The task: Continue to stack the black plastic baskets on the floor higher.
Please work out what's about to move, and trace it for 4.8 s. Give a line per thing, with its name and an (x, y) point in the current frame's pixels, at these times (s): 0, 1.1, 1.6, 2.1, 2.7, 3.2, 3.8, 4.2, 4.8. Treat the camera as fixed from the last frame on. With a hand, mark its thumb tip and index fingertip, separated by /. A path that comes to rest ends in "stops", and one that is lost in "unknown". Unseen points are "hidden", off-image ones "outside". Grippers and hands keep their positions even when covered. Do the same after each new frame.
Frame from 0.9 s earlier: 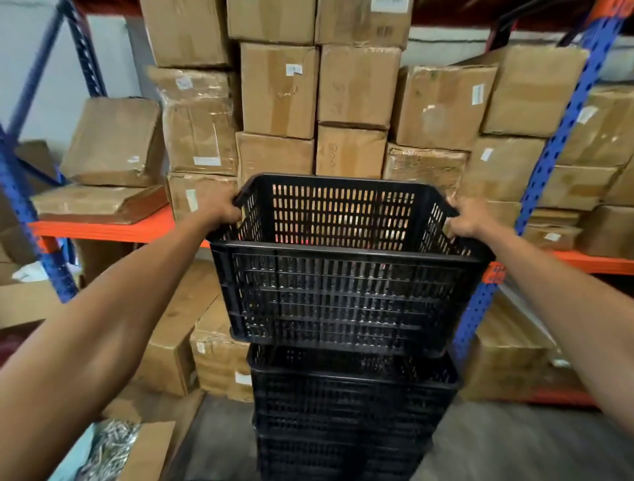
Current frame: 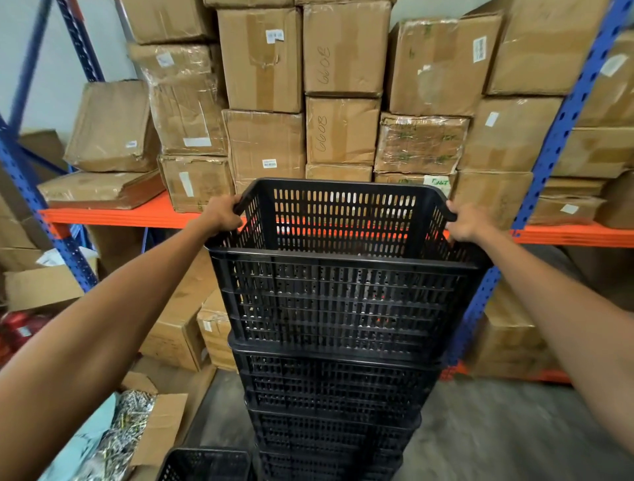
black plastic basket: (345, 266) (337, 267) (341, 264) (340, 262) (336, 268) (336, 289) stops
black plastic basket: (206, 467) (206, 467) (206, 467) (206, 467) (206, 467) (206, 467) (206, 467) outside outside
left hand: (239, 223)/(244, 209) (237, 224)/(239, 208) (247, 230)/(241, 190) (242, 222)/(247, 188) (247, 223)/(250, 199) (86, 244)/(96, 238) outside outside outside
right hand: (449, 227)/(450, 201) (446, 247)/(445, 219) (435, 229)/(447, 204) (431, 241)/(447, 200) (424, 235)/(439, 202) (114, 173)/(118, 172) (119, 477)/(127, 464) (190, 467)/(195, 441) (194, 442)/(201, 440)

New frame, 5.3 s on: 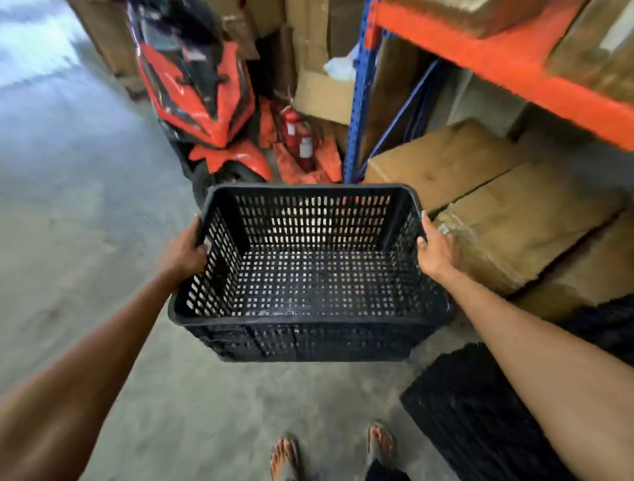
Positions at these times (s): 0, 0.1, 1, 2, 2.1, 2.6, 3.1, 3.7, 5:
black plastic basket: (312, 273) (316, 233) hidden hidden hidden hidden outside hidden hidden
left hand: (201, 249)/(197, 217) (184, 189)/(184, 155) unknown
right hand: (424, 237)/(427, 210) (451, 195)/(458, 166) unknown

